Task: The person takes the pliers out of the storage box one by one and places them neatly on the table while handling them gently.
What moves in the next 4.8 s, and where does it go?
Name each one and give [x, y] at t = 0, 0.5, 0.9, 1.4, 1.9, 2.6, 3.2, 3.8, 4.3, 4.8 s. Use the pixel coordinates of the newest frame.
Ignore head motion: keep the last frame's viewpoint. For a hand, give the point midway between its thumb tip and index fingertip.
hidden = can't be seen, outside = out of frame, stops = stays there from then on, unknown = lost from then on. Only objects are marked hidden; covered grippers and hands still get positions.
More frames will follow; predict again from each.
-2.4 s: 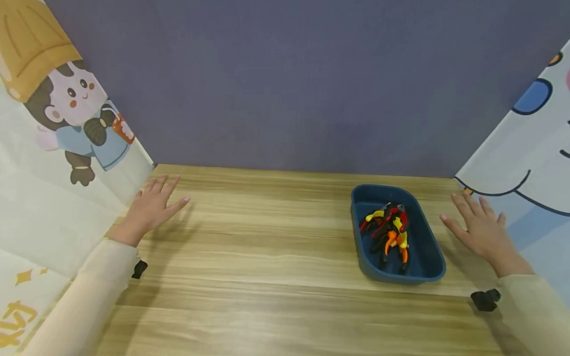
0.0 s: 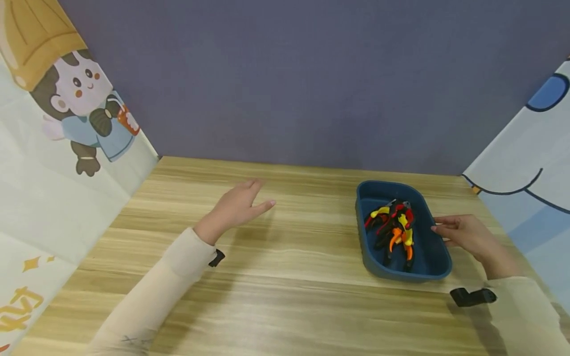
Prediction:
left hand: [271, 191] [294, 191] [315, 189] [342, 194] [371, 199] [404, 220] [422, 230] [419, 225] stops

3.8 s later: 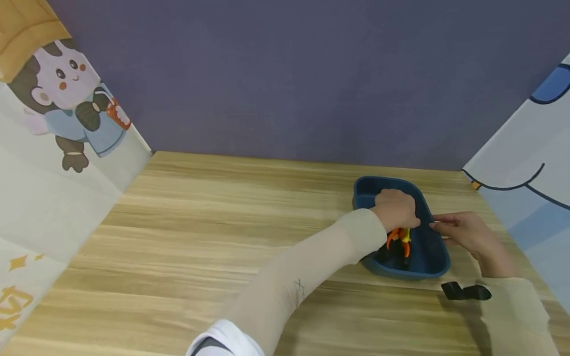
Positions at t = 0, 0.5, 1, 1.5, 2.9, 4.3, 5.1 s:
red and black combination pliers: hidden hidden hidden hidden [388, 196] [333, 209] [332, 217]
left hand: [417, 222] [416, 222] [418, 222] [418, 225] [389, 210] [332, 221] [332, 231]

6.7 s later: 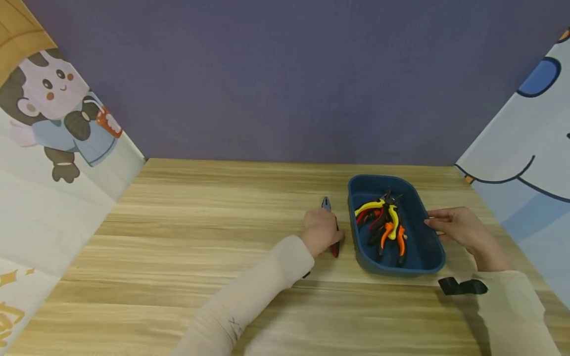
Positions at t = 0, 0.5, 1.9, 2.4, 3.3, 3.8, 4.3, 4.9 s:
left hand: [337, 237] [339, 221] [397, 222] stops

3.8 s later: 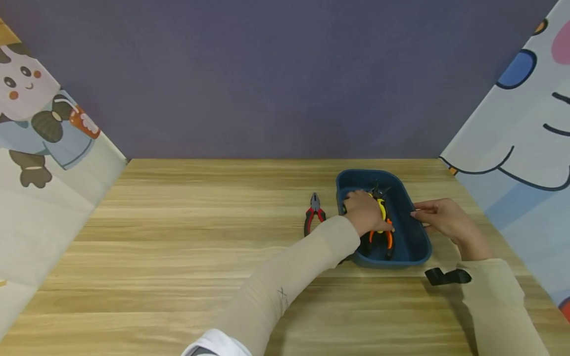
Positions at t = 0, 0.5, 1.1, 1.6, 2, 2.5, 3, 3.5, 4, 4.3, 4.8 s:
yellow and black needle-nose pliers: [379, 202] [380, 202] [379, 204] [379, 202] [382, 200] [383, 199] [368, 200] [346, 199] [327, 199] [318, 201] [306, 205]
left hand: [385, 215] [385, 213] [384, 217] [387, 219] [390, 217] [389, 222] [372, 224] [350, 224] [332, 229] [322, 225] [312, 232]

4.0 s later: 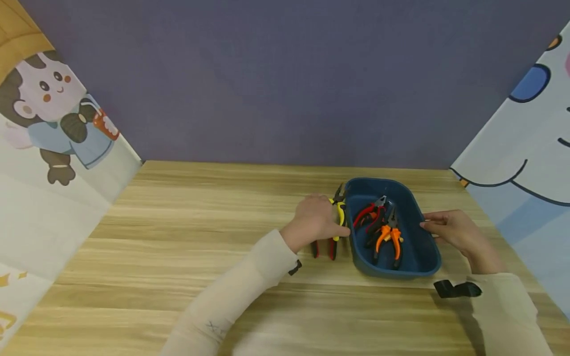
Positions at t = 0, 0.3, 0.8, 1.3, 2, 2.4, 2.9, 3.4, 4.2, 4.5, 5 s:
yellow and black needle-nose pliers: [337, 205] [327, 206] [315, 210] [306, 213] [296, 215] stops
left hand: [340, 235] [330, 231] [320, 237] [310, 237] [302, 238] [298, 235] [295, 232] stops

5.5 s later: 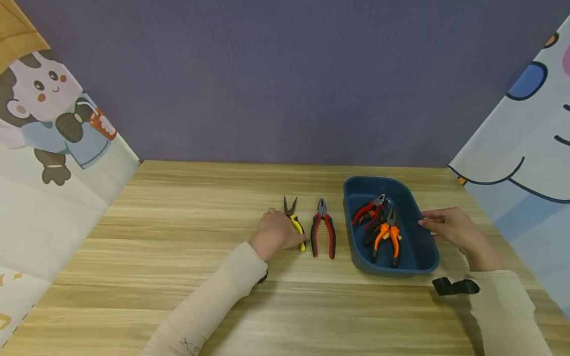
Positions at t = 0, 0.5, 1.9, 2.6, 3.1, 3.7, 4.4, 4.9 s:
left hand: [295, 229] [295, 232] [327, 219] [350, 220] [364, 224] [380, 225] [383, 222] [380, 219]

